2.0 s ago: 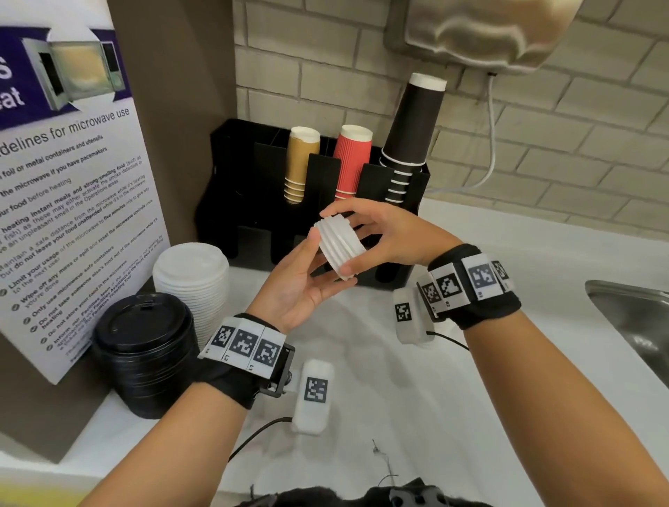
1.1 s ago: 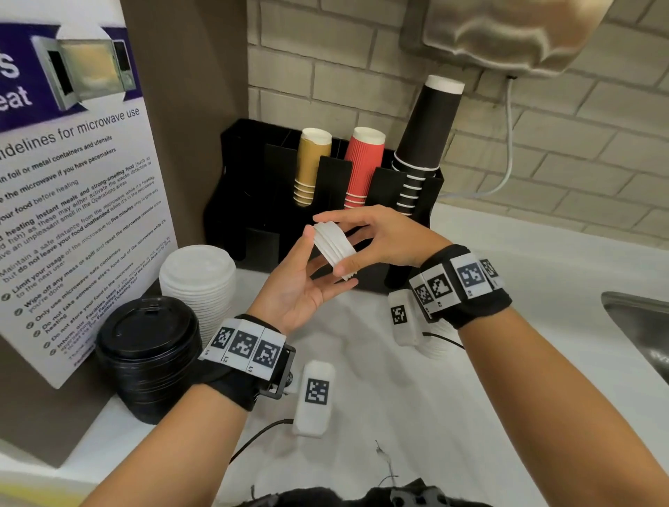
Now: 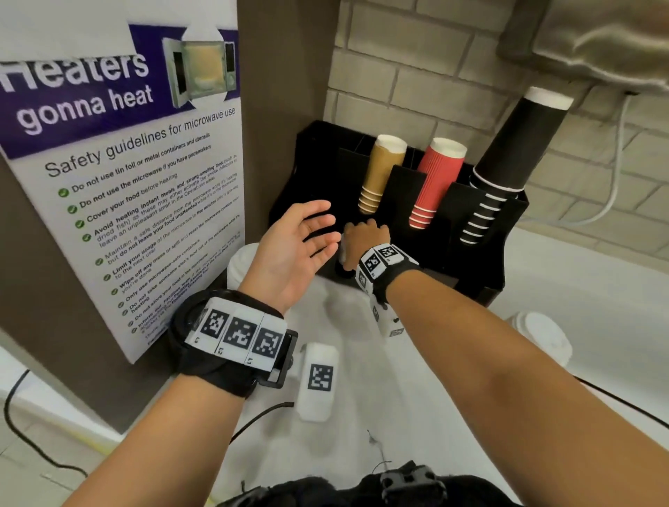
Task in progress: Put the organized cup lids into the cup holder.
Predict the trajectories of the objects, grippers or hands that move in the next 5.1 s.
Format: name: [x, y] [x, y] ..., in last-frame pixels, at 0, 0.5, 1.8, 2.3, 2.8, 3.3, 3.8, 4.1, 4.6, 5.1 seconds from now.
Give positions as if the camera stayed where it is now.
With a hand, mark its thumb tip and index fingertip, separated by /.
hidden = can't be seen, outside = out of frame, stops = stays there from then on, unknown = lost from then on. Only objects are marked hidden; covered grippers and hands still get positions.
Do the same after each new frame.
bunch of small white lids: [343, 252] [352, 263] [352, 263] [352, 263] [352, 263] [352, 263] [352, 263] hidden hidden hidden
bunch of small white lids: [544, 335] [544, 335] [478, 290] [427, 301] [424, 294] [409, 236] [347, 233] [345, 251] [346, 256] [358, 251]
left hand: [315, 204]/[330, 202] [329, 212]/[344, 209] [428, 267]/[435, 261] [408, 273]/[422, 264] [405, 268]/[414, 258] [360, 220]/[358, 216] [308, 204]/[320, 201] [306, 205]/[319, 202] [313, 210]/[326, 207] [343, 230]/[356, 231]
right hand: [346, 251]/[351, 228] [383, 233]/[382, 217] [449, 298]/[465, 247] [430, 303]/[425, 252] [406, 322]/[415, 250] [393, 261]/[405, 204] [347, 249]/[352, 215] [351, 254]/[355, 237] [348, 270]/[351, 252] [423, 244]/[424, 229]

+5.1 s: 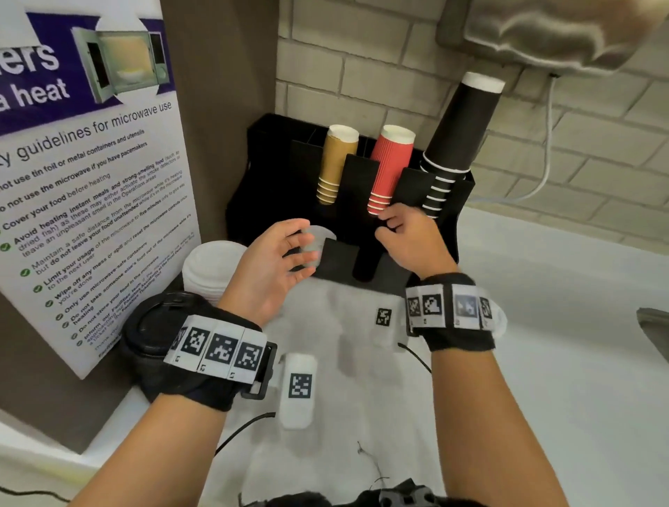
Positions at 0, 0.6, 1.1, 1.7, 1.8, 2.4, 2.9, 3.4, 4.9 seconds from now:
bunch of small white lids: [499, 319] [480, 314] [441, 273] [357, 285] [355, 286] [348, 267] [312, 216] [305, 232] [316, 230]
bunch of small white lids: hidden hidden hidden [480, 323] [480, 323] [480, 323] hidden hidden [467, 314]
left hand: [296, 221]/[310, 220] [341, 270]/[352, 270] [376, 263]/[378, 251] [340, 265]/[346, 250] [339, 267]/[344, 250] [340, 252]/[339, 234] [268, 210]/[279, 204] [265, 213]/[278, 205] [316, 248]/[327, 244]
right hand: [379, 229]/[379, 214] [448, 319]/[476, 292] [405, 282]/[422, 243] [349, 300]/[347, 250] [346, 304]/[345, 252] [336, 291]/[343, 236] [309, 237]/[321, 194] [310, 252]/[315, 216] [441, 324]/[470, 292]

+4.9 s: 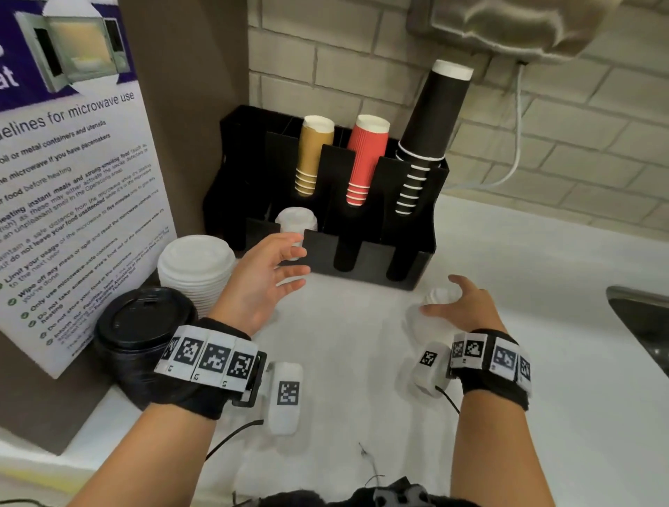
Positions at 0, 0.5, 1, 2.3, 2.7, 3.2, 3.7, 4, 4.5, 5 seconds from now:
bunch of small white lids: [442, 297] [446, 271] [341, 269] [314, 181] [291, 204] [284, 217] [296, 213] stops
bunch of small white lids: hidden hidden [452, 311] hidden hidden hidden hidden hidden [444, 306] [374, 263]
left hand: [293, 238]/[304, 234] [310, 248]/[320, 243] [331, 254]/[341, 242] [267, 202]/[275, 199] [242, 196]/[253, 193] [237, 198]/[249, 196] [263, 217]/[277, 216] [298, 242]/[309, 243] [309, 248]/[322, 248] [376, 290]/[354, 227]
right hand: [421, 308]/[448, 276] [425, 284]/[440, 252] [330, 280]/[331, 228] [300, 205]/[318, 162] [291, 227]/[291, 187] [286, 246]/[293, 208] [318, 229]/[338, 192] [413, 297]/[444, 277] [424, 320]/[449, 292] [362, 269]/[363, 235]

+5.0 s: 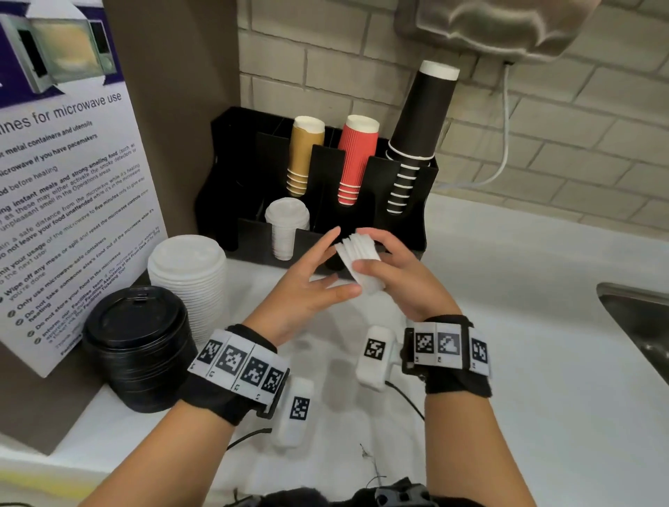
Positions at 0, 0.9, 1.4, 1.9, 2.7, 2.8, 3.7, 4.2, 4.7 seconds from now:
bunch of small white lids: [361, 260] [330, 264] [321, 255] [314, 178] [274, 206] [274, 208] [284, 203] stops
left hand: [363, 287]/[342, 225] [345, 279]/[325, 226] [329, 263]/[313, 219] [259, 195]/[267, 196] [234, 209]/[247, 202] [237, 210]/[250, 204] [258, 230]/[269, 222] [307, 263]/[319, 260] [305, 263]/[316, 259]
right hand: [350, 267]/[352, 233] [336, 286]/[331, 232] [314, 286]/[320, 221] [303, 202]/[315, 157] [282, 227]/[272, 186] [285, 232]/[279, 191] [310, 205]/[324, 172] [416, 340]/[423, 301] [417, 328]/[420, 296]

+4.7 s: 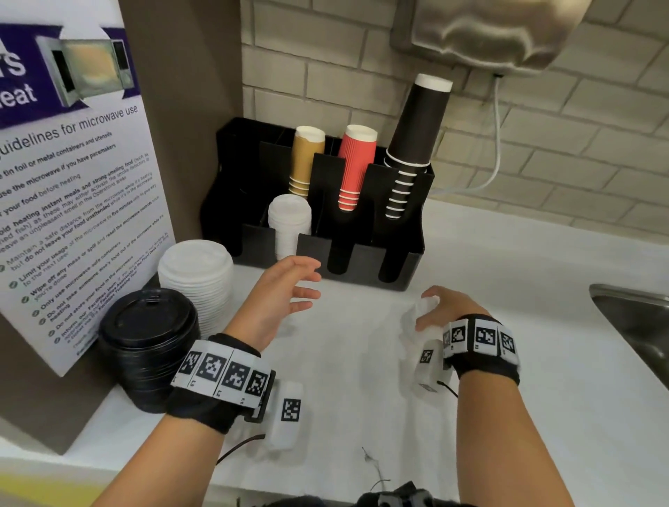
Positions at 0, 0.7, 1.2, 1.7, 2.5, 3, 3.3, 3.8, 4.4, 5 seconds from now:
bunch of small white lids: [426, 307] [337, 265] [312, 219] [282, 197] [288, 202] stops
bunch of small white lids: hidden hidden hidden hidden hidden [414, 325] [380, 286] [331, 253] [324, 249] [301, 192]
left hand: [310, 265]/[321, 262] [350, 291]/[330, 227] [320, 252]/[282, 190] [266, 228]/[263, 210] [285, 246]/[290, 230] [307, 253]/[316, 244] [326, 270]/[327, 245] [341, 284]/[323, 223] [340, 283]/[317, 217] [265, 215]/[262, 198]
right hand: [417, 328]/[420, 298] [337, 274]/[329, 239] [304, 232]/[303, 197] [281, 214]/[278, 186] [376, 210]/[381, 211] [409, 346]/[416, 314] [367, 304]/[367, 274] [325, 264]/[321, 226] [318, 263]/[315, 217] [293, 210]/[291, 175]

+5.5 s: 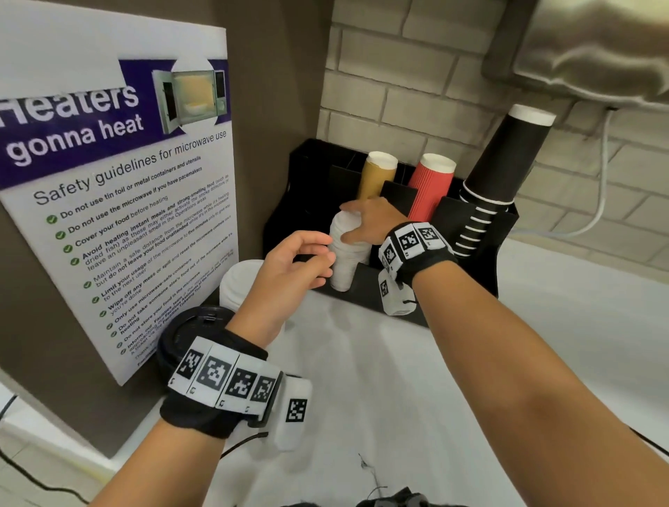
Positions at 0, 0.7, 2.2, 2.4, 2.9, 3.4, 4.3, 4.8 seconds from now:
tall stack of black lids: [186, 335] [186, 335] [229, 390] [265, 405] [333, 341] [322, 326] [320, 338] [320, 338]
bunch of black lids: hidden hidden hidden hidden hidden [331, 292] [344, 240] [352, 254]
left hand: [329, 254]/[334, 239] [333, 252]/[340, 239] [234, 394]/[212, 337] [263, 413]/[253, 349] [324, 344]/[354, 291] [335, 284]/[341, 241] [348, 282]/[314, 197] [361, 295]/[334, 202]
right hand: [344, 235]/[343, 203] [355, 253]/[352, 220] [243, 423]/[247, 383] [278, 428]/[259, 399] [336, 354]/[333, 301] [326, 324]/[331, 263] [330, 255]/[329, 205] [360, 259]/[348, 210]

